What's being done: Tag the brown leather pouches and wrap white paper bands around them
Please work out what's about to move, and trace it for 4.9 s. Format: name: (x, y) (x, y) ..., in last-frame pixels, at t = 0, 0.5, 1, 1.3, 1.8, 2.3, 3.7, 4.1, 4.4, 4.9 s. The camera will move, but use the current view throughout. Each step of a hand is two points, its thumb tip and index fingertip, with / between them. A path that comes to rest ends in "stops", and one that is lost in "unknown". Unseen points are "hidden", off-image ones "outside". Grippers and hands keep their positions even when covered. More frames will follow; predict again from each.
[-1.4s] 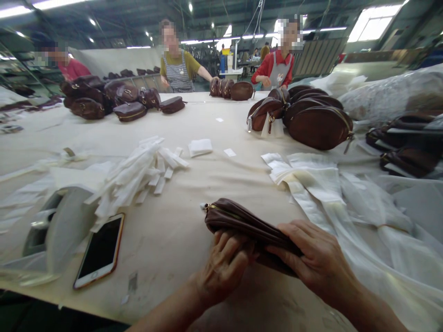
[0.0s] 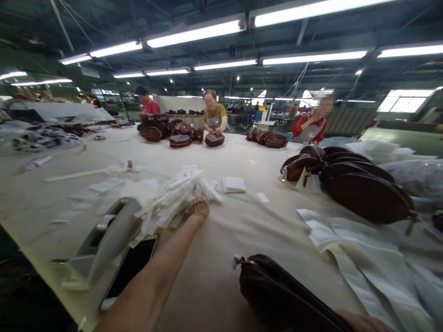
brown leather zip pouch: (309, 314) (304, 311) (319, 331) (328, 331) (326, 331) outside hidden (332, 330) outside (326, 315)
narrow white foam strip: hidden (233, 221) (324, 309) (324, 306) (321, 303) (327, 309) hidden (328, 307) (324, 304) (321, 303)
left hand: (215, 202)/(210, 199) (219, 246)/(222, 240) (260, 262)/(270, 277) (288, 290)/(308, 282) outside/(328, 282) outside/(331, 284) unknown

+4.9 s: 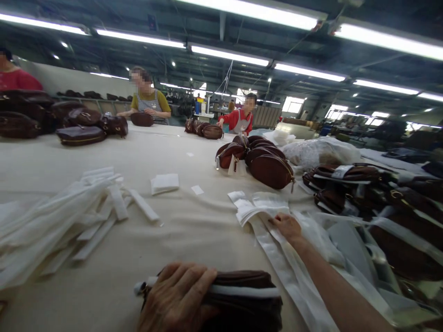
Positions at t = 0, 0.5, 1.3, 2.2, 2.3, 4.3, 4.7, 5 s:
brown leather zip pouch: (218, 301) (209, 323) (208, 323) (210, 324) (212, 318) (210, 301) stops
narrow white foam strip: (216, 290) (210, 297) hidden (218, 303) (221, 302) hidden hidden hidden
white translucent paper band: (284, 263) (293, 262) outside (212, 316) (215, 310) (194, 305) (198, 295) (197, 297)
left hand: (211, 299)/(214, 275) (214, 305)/(216, 280) (208, 295)/(213, 281) (198, 303)/(211, 289) (197, 301)/(212, 289) (207, 257)/(203, 259) (209, 246)/(201, 254) (207, 252)/(196, 259)
right hand: (270, 219)/(274, 221) (280, 211)/(273, 210) outside (224, 270)/(201, 273) (221, 268)/(202, 269) unknown

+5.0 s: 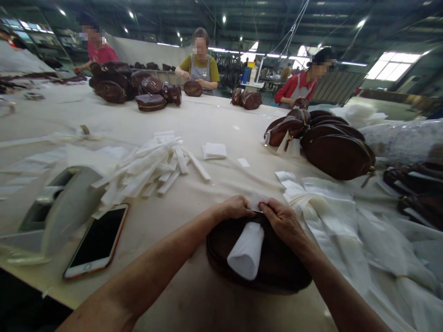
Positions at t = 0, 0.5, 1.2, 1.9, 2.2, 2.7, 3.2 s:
white translucent paper band: (247, 246) (248, 251) (251, 255) (264, 258) (264, 258) (264, 260) (264, 263)
right hand: (262, 205)/(258, 211) (261, 216)/(256, 218) (260, 222)/(255, 224) (273, 241)/(258, 240) (268, 250)/(258, 250) (272, 258)/(255, 254) (284, 291)/(259, 262)

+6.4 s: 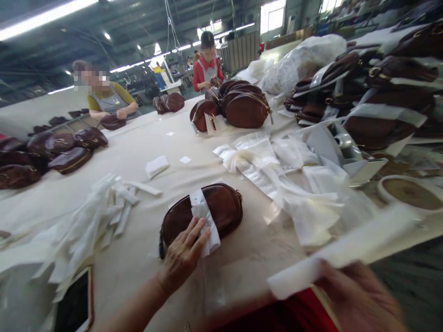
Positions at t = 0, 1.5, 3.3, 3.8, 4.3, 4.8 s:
white translucent paper band: (205, 223) (201, 223) (201, 225) (201, 227) (196, 225) (193, 221)
long white foam strip: (343, 251) (218, 236) (220, 240) stops
left hand: (196, 240)/(210, 231) (197, 243)/(206, 232) (201, 247)/(209, 234) stops
right hand: (312, 263)/(302, 252) (211, 249)/(213, 254) (221, 287)/(214, 288) (223, 282)/(216, 296) (209, 272)/(199, 279) (197, 238)/(191, 245)

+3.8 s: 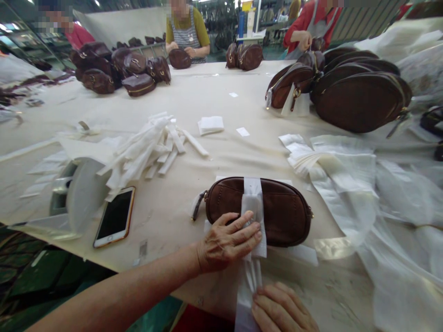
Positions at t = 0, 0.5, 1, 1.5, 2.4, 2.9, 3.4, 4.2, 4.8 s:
brown leather zip pouch: (258, 211) (258, 211) (255, 204) (256, 208) (256, 210) (256, 210) (256, 210) (250, 202) (251, 201)
white translucent paper band: (254, 221) (252, 219) (249, 211) (252, 216) (252, 216) (251, 215) (249, 213) (248, 201) (248, 199)
left hand: (250, 244)/(260, 237) (250, 243)/(260, 236) (246, 241)/(256, 232) (250, 245)/(257, 238) (250, 241)/(257, 227) (249, 242)/(258, 238) (245, 245)/(258, 237) (245, 240)/(251, 218) (246, 234)/(250, 214)
right hand: (279, 317)/(255, 313) (276, 302)/(252, 293) (262, 243)/(251, 246) (271, 256)/(258, 244) (274, 284)/(259, 273) unknown

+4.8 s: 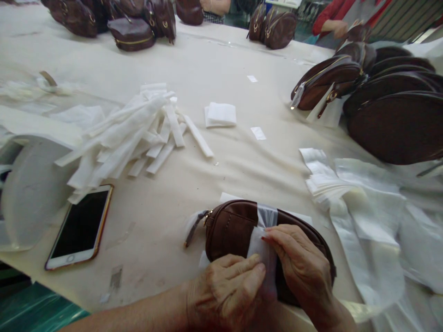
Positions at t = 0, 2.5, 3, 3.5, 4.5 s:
white translucent paper band: (264, 246) hidden (273, 259) (264, 256) (264, 252)

